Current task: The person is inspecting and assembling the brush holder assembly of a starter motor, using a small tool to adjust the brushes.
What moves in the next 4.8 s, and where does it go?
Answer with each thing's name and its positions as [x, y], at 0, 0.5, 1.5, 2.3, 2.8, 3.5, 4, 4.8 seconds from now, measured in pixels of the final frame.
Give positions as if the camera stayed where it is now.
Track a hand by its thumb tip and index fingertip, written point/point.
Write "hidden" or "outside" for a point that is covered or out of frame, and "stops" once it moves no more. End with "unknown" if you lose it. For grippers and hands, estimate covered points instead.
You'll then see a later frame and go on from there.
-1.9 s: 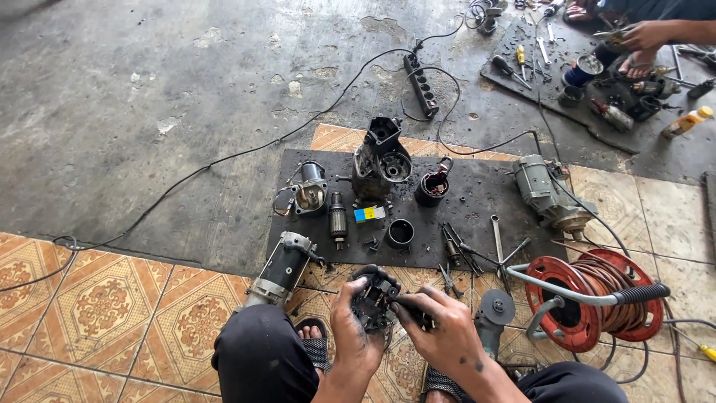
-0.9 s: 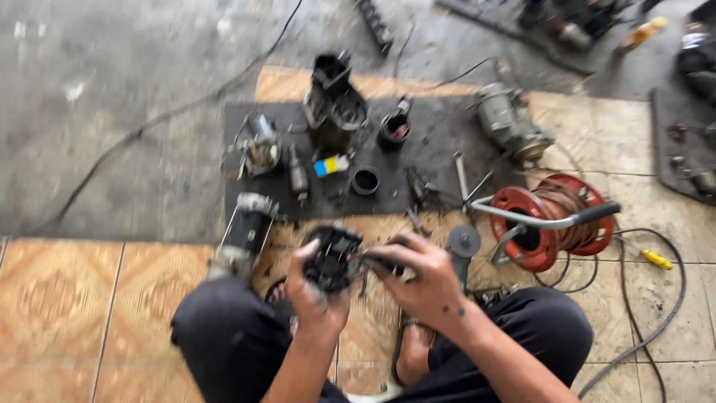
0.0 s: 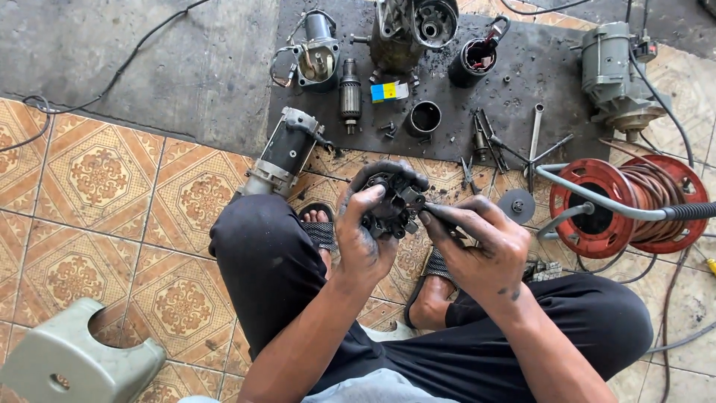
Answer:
left hand: [379, 189]/[395, 165] [381, 188]/[395, 169] [374, 189]/[377, 163] [381, 193]/[401, 172] [378, 187]/[399, 172] [382, 186]/[404, 170] [379, 184]/[393, 164] [383, 191]/[397, 172]
right hand: [424, 210]/[430, 217] [424, 212]/[425, 216] [430, 212]/[428, 216] [425, 220]/[427, 208] [426, 221]/[431, 206] [429, 219]/[432, 204] [431, 209]/[438, 215] [448, 204]/[448, 206]

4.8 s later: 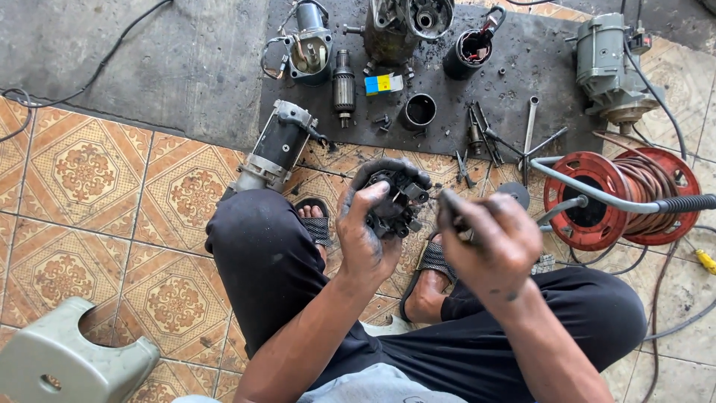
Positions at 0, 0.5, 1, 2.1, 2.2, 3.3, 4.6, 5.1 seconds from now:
black round brush holder assembly: [395, 203] [391, 204] [393, 204] [385, 201] [388, 203] [371, 205] [382, 209] [344, 198]
small dark-handled screwdriver: [460, 218] [447, 226] [445, 221] [447, 231] [446, 231] [429, 247] [432, 247] [443, 249]
left hand: [380, 186]/[393, 166] [376, 184]/[392, 165] [381, 187]/[396, 166] [363, 166]/[391, 159] [350, 177]/[396, 159] [350, 169]/[402, 151] [375, 167]/[398, 160] [322, 162]/[356, 152]
right hand: [447, 199]/[447, 201] [424, 206]/[428, 214] [421, 208]/[428, 214] [432, 216]/[434, 221] [430, 219]/[430, 214] [413, 237]/[419, 234] [415, 232]/[417, 237] [426, 240]/[426, 234]

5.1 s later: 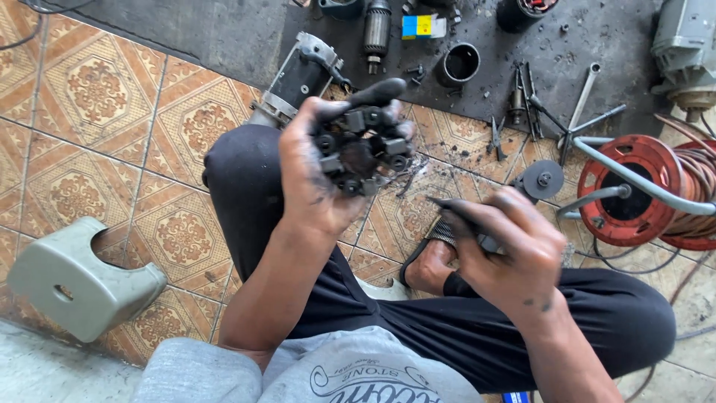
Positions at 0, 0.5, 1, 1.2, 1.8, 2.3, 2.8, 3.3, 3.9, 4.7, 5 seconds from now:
black round brush holder assembly: [360, 149] [391, 173] [396, 173] [398, 173] [394, 172] [398, 172] stops
small dark-handled screwdriver: [465, 223] [452, 225] [450, 224] [461, 226] [465, 223] [456, 223] [458, 221] [458, 220] [457, 228] [455, 224] [449, 222]
left hand: [340, 101]/[382, 95] [376, 123]/[441, 117] [382, 126]/[440, 120] [382, 127]/[436, 117] [374, 125]/[434, 114] [380, 128]/[439, 116] [387, 129]/[445, 124] [392, 130]/[447, 128] [391, 127]/[446, 124] stops
right hand: [448, 210]/[449, 203] [444, 215]/[441, 206] [449, 218]/[439, 202] [462, 212]/[449, 199] [448, 209]/[450, 202] [454, 209]/[445, 201] [469, 202]/[448, 201] [459, 198]/[443, 205] [470, 208]/[445, 205] stops

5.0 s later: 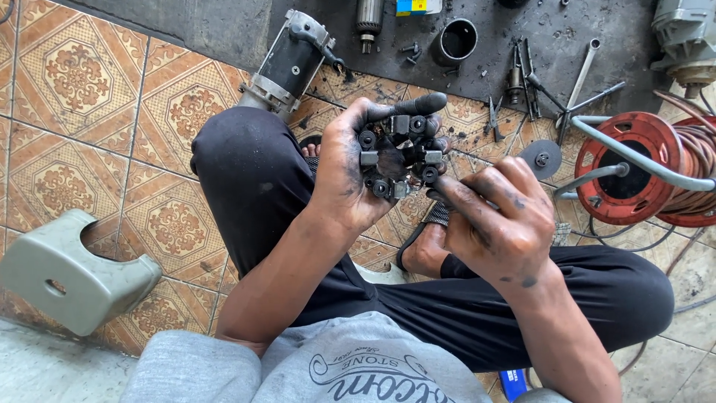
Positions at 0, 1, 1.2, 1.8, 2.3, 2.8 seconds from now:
black round brush holder assembly: [399, 157] [402, 160] [405, 162] [406, 158] [404, 142] [411, 139]
small dark-handled screwdriver: [451, 203] [455, 203] [461, 209] [488, 203] [498, 180] [486, 171]
left hand: [387, 106]/[443, 99] [395, 114]/[438, 103] [402, 118]/[444, 107] [393, 114]/[442, 108] [391, 107]/[428, 96] [390, 80]/[428, 80]
right hand: [470, 187]/[440, 182] [474, 189]/[449, 190] [475, 202]/[453, 200] [503, 198]/[481, 181] [484, 174]/[481, 154] [475, 176]/[480, 150]

